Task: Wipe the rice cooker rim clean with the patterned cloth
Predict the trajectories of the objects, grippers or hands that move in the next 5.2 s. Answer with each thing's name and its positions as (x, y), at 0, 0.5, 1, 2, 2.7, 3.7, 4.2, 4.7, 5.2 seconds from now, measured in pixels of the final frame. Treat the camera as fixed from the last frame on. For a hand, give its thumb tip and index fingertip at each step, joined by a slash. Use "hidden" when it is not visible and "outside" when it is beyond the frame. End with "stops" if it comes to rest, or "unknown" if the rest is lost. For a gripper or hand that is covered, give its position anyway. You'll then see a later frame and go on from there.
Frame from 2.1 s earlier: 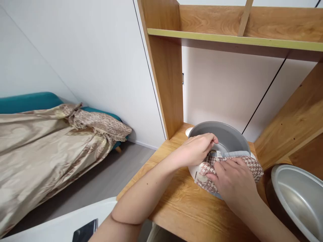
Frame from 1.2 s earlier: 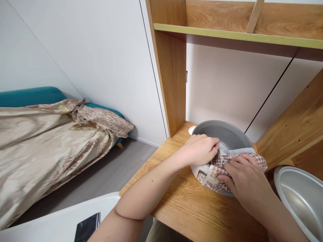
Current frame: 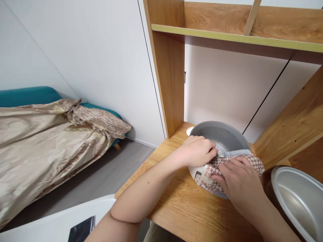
right hand: (215, 170)/(223, 179) (213, 170)/(223, 178) (222, 176)/(231, 170) (212, 177)/(229, 174) (206, 169)/(221, 174) (213, 173)/(228, 173) (214, 171)/(222, 168) (212, 166)/(221, 175) (207, 168)/(217, 174)

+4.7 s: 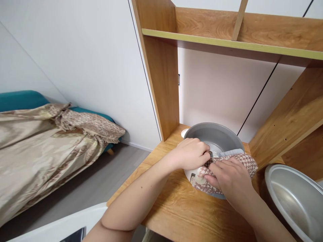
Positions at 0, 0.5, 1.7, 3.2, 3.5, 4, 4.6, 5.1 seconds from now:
right hand: (206, 168)/(215, 176) (201, 170)/(212, 176) (205, 175)/(220, 176) (203, 170)/(216, 176) stops

